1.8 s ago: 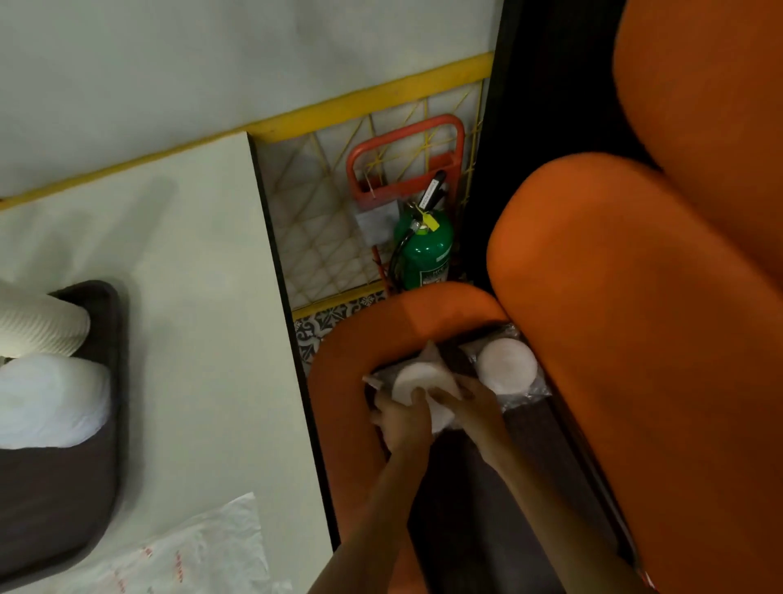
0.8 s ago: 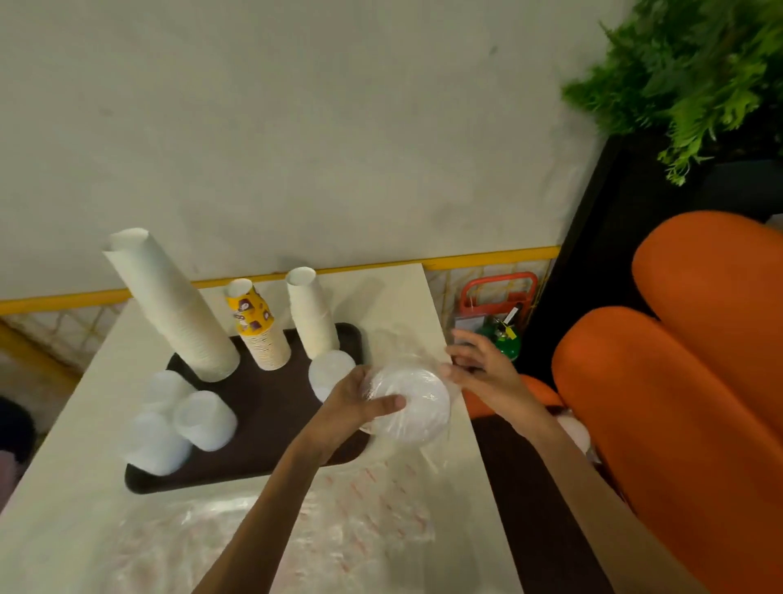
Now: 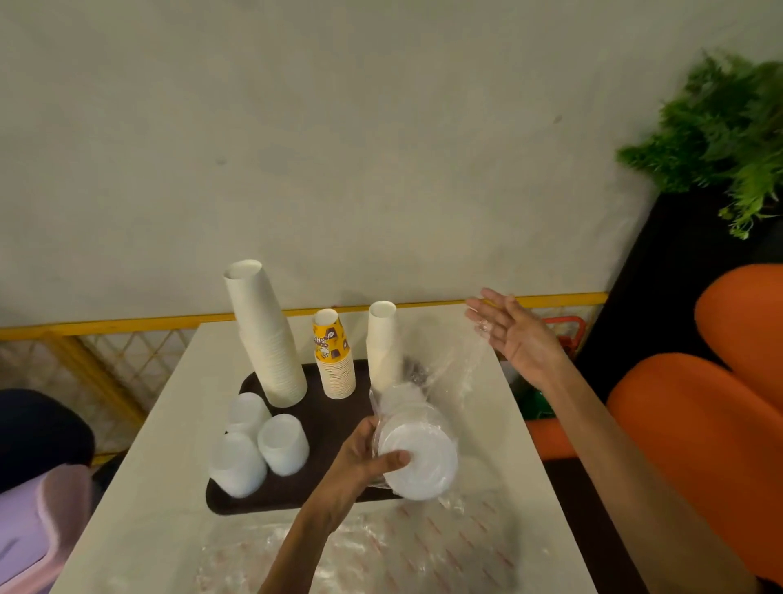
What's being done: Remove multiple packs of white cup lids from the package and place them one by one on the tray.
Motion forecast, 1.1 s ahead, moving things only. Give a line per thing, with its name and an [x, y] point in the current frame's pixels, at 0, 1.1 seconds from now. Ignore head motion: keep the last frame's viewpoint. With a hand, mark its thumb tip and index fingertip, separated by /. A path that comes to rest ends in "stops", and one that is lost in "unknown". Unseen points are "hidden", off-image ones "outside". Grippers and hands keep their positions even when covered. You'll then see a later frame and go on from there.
clear plastic package of cup lids: [417, 451] [423, 410]
left hand: [411, 459]/[398, 422] [329, 314]/[334, 317]
right hand: [507, 292]/[479, 289] [417, 414]/[421, 367]

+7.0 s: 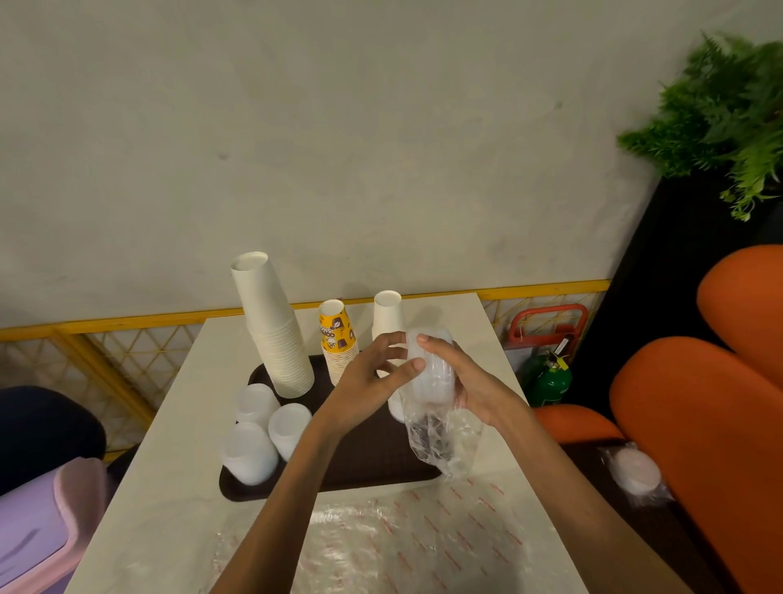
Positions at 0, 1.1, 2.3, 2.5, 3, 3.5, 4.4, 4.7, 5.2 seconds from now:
clear plastic package of cup lids: [433, 386] [432, 380] [422, 387] [421, 390] [449, 392] [446, 381] [451, 389] stops
stack of white cup lids: hidden hidden [404, 378] [403, 381] [361, 375] [360, 431] [370, 435] stops
left hand: [424, 356]/[413, 336] [417, 364]/[413, 338] [401, 378]/[389, 373] [398, 382]/[385, 375] [347, 375]/[338, 372] [347, 431]/[334, 426] [388, 452]/[360, 404] [389, 448]/[359, 401] [393, 452]/[366, 402]
right hand: [413, 336]/[409, 342] [414, 347]/[425, 335] [403, 347]/[421, 323] [397, 372]/[426, 356] [427, 368]/[452, 355] [428, 362]/[452, 350] [434, 368]/[464, 357] stops

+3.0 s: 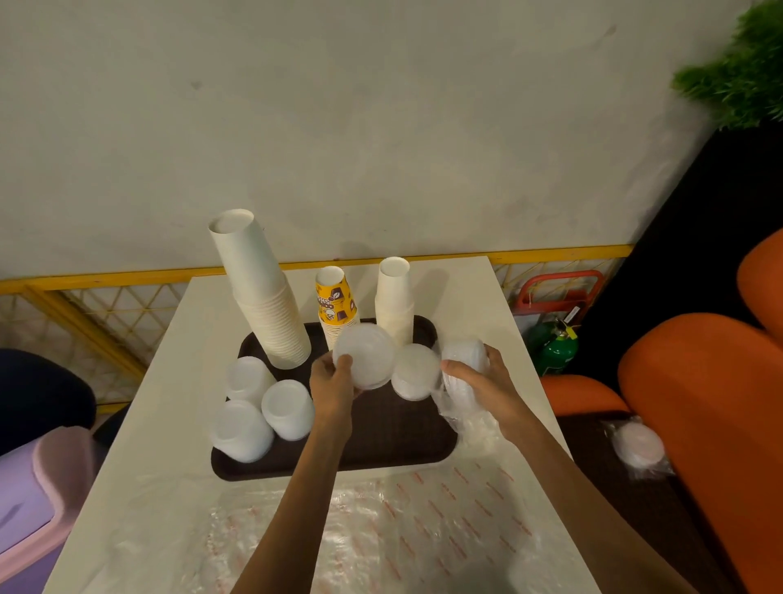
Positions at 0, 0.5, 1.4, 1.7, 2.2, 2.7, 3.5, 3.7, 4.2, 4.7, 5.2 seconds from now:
clear plastic package of cup lids: [464, 380] [459, 365] [463, 372] [463, 372] [464, 373] [469, 372] [469, 374] [471, 374] [481, 373] [473, 381] [475, 380]
stack of white cup lids: [363, 355] [361, 407] [371, 412] [372, 410] [377, 411] [370, 396] [387, 414] [373, 395] [358, 380] stops
left hand: [348, 357]/[338, 351] [347, 409]/[333, 402] [390, 430]/[361, 378] [391, 427]/[359, 376] [396, 431]/[368, 378] [389, 413]/[357, 366] [405, 433]/[376, 381] [393, 413]/[360, 365] [382, 390]/[338, 356] [407, 432]/[363, 409] [415, 434]/[374, 410]
right hand: [441, 355]/[467, 337] [440, 344]/[465, 329] [446, 350]/[478, 336] [448, 350]/[479, 336] [444, 350]/[478, 342] [451, 358]/[481, 342] [454, 357]/[483, 342] [454, 355]/[484, 341] [461, 357]/[493, 342] [456, 362]/[486, 349] [455, 364]/[488, 349]

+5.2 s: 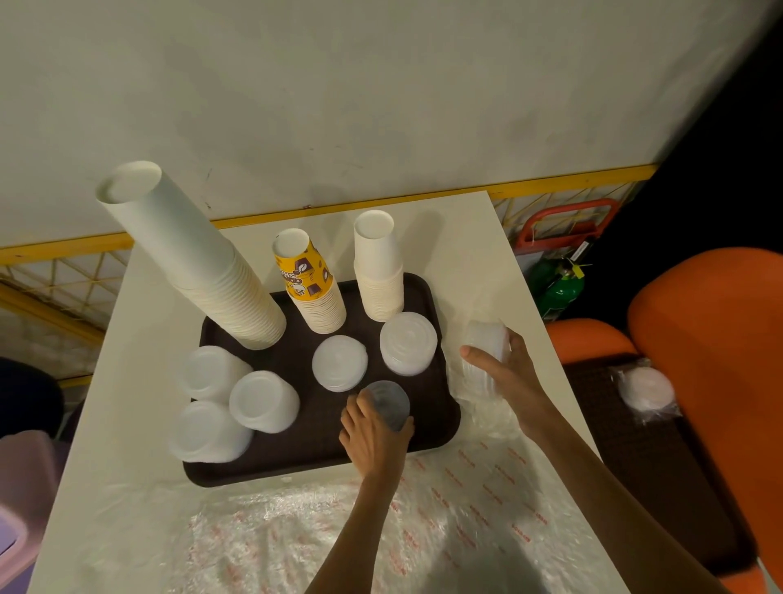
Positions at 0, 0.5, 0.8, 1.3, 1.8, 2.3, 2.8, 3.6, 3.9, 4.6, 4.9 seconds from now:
clear plastic package of cup lids: [482, 361] [474, 357] [478, 354] [481, 354] [477, 354] [479, 355] [474, 354] [450, 382] [447, 393] [442, 402] [435, 400]
single translucent cup lid: [384, 405] [345, 357] [344, 357] hidden hidden hidden hidden hidden hidden hidden hidden
left hand: [413, 416]/[364, 392] [370, 370]/[326, 342] [369, 374]/[329, 340] [381, 373]/[337, 335] [375, 379]/[333, 344] [382, 365]/[329, 331] [379, 367]/[332, 336] [397, 342]/[411, 333] [419, 368]/[431, 374] [416, 361]/[424, 373] [398, 362]/[410, 372]
right hand: [458, 345]/[496, 319] [458, 344]/[490, 316] [455, 340]/[491, 317] [458, 340]/[496, 314] [455, 341]/[490, 313] [457, 342]/[493, 315] [454, 340]/[489, 311] [421, 371]/[447, 327] [408, 402]/[429, 344] [400, 392]/[430, 346] [409, 386]/[426, 342]

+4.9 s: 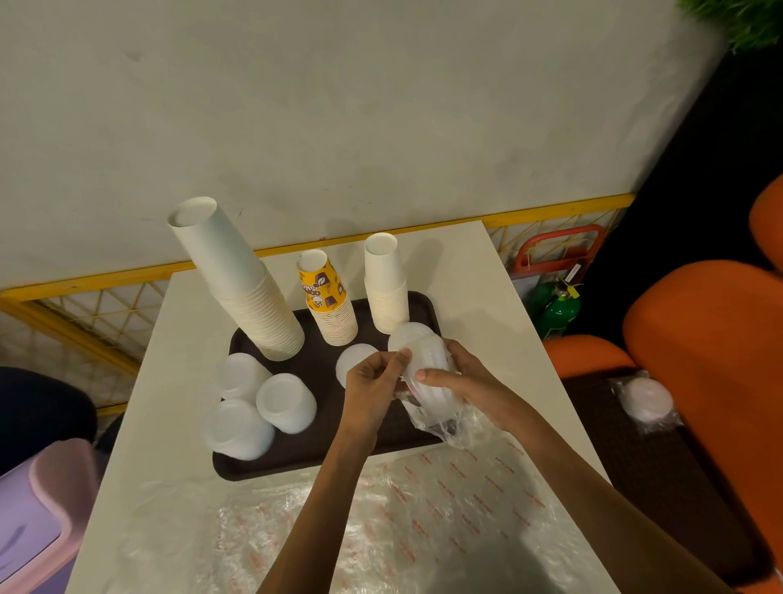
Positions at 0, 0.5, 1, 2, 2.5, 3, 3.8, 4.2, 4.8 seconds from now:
clear plastic package of cup lids: [434, 383] [429, 384] [444, 375] [448, 358] [445, 360] [446, 359] [445, 360] [435, 367] [425, 374]
stack of white cup lids: hidden [412, 376] [374, 354] [362, 358] [364, 354] [363, 356] [360, 354] [353, 360] [353, 360]
left hand: [402, 350]/[412, 358] [399, 362]/[404, 363] [353, 354]/[352, 349] [345, 358]/[328, 345] [391, 372]/[347, 335] [388, 371]/[346, 340] [381, 360]/[339, 337] [355, 338]/[362, 326] [403, 353]/[412, 352]
right hand: [412, 370]/[426, 338] [402, 379]/[428, 335] [411, 374]/[443, 335] [421, 353]/[449, 323] [419, 356]/[446, 323] [419, 353]/[447, 322] [419, 354]/[446, 324] [406, 363]/[434, 328] [398, 374]/[421, 331]

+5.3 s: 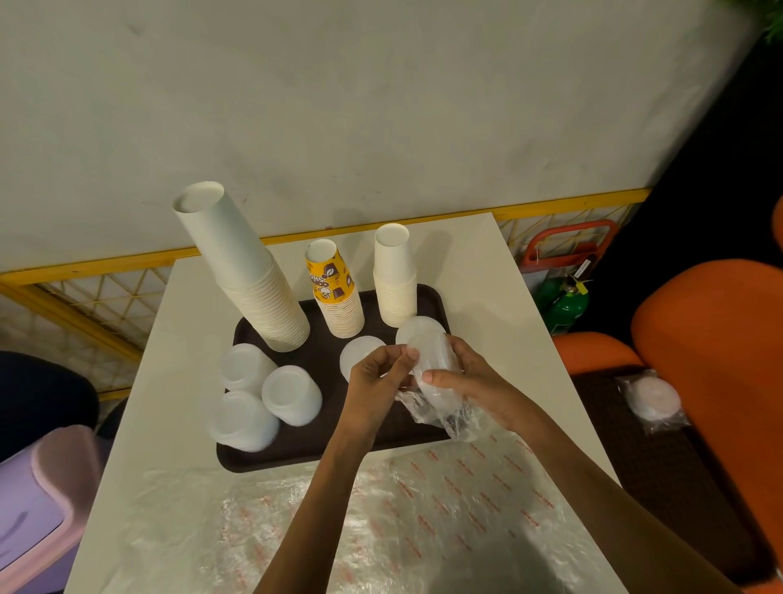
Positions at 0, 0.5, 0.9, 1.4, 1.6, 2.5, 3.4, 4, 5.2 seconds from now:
clear plastic package of cup lids: [439, 380] [433, 381] [449, 371] [450, 364] [452, 364] [454, 366] [440, 373] [435, 396] [436, 389]
stack of white cup lids: hidden [416, 378] [363, 344] [364, 359] [368, 359] [369, 353] [362, 351] [362, 351] hidden
stack of white cup lids: hidden hidden hidden hidden hidden hidden [438, 359] [412, 367] [365, 357]
left hand: [410, 351]/[419, 352] [403, 367]/[400, 358] [343, 347]/[338, 343] [341, 353]/[337, 348] [341, 351]/[331, 345] [394, 364]/[350, 331] [435, 349]/[422, 336] [390, 356]/[391, 349] [348, 346]/[331, 336]
right hand: [416, 374]/[430, 336] [412, 380]/[432, 335] [422, 367]/[445, 330] [425, 358]/[447, 326] [427, 358]/[451, 326] [430, 362]/[453, 330] [406, 374]/[434, 325] [448, 349]/[441, 348] [454, 350]/[456, 359]

